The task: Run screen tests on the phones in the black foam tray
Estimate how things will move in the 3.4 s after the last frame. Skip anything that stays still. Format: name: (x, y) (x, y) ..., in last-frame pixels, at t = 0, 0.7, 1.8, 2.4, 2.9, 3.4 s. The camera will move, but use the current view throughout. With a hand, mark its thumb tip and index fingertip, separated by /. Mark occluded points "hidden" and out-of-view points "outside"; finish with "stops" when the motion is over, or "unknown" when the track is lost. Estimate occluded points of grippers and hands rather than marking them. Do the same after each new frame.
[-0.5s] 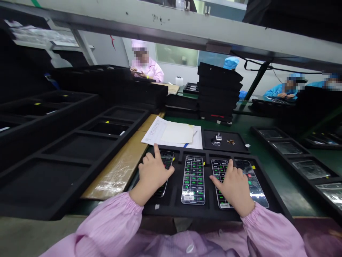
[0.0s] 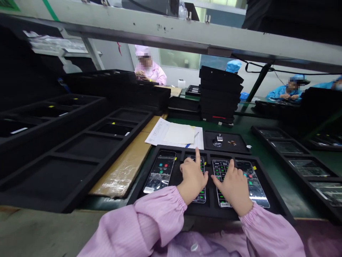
left hand: (206, 172)/(195, 149) (204, 169)/(195, 150) (159, 173)/(164, 164) (157, 180)/(166, 169) (163, 181)/(167, 166) (163, 182)/(167, 167)
right hand: (215, 173)/(233, 160) (215, 172)/(232, 160) (207, 184)/(198, 168) (210, 191)/(200, 181) (240, 189)/(232, 178) (269, 192)/(260, 183)

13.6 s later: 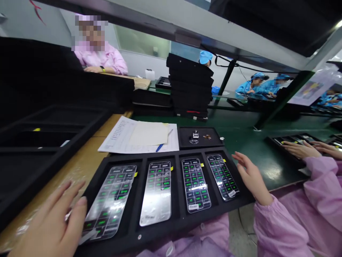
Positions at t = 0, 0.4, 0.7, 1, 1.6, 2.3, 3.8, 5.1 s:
right hand: (238, 164)/(235, 154) (230, 168)/(223, 161) (216, 173)/(205, 166) (193, 178)/(179, 173) (215, 167)/(206, 159) (209, 186)/(199, 178) (227, 172)/(221, 166) (231, 182)/(225, 175)

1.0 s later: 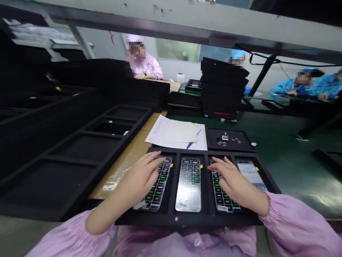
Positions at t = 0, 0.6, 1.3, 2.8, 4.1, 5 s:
left hand: (156, 167)/(164, 160) (155, 174)/(163, 162) (154, 171)/(160, 161) (149, 198)/(155, 182) (181, 173)/(189, 166) (182, 198)/(199, 188)
right hand: (222, 178)/(208, 170) (246, 171)/(236, 161) (238, 189)/(228, 179) (260, 179)/(251, 171) (264, 191)/(256, 182) (266, 187)/(259, 176)

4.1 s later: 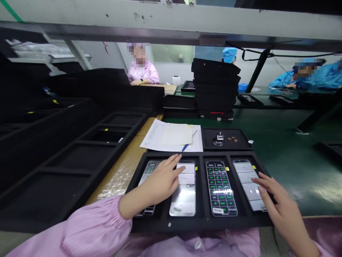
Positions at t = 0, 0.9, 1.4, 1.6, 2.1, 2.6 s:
left hand: (175, 177)/(184, 169) (176, 203)/(193, 191) (151, 192)/(163, 172) (148, 191)/(158, 171) (144, 187)/(154, 174) (148, 167)/(156, 160)
right hand: (260, 191)/(253, 182) (263, 186)/(255, 175) (257, 181)/(245, 170) (238, 184)/(225, 174) (204, 188)/(192, 177) (254, 165)/(248, 160)

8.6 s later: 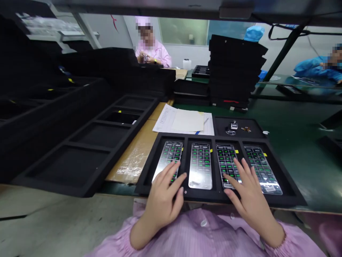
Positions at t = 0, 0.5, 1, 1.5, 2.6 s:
smartphone with yellow tab: (168, 162) (168, 162) (168, 162) (168, 162) (180, 153)
left hand: (177, 189)/(186, 176) (177, 186)/(187, 168) (143, 187)/(152, 174) (150, 181)/(155, 163) (178, 151)/(174, 144)
right hand: (225, 190)/(222, 176) (276, 190)/(266, 177) unknown

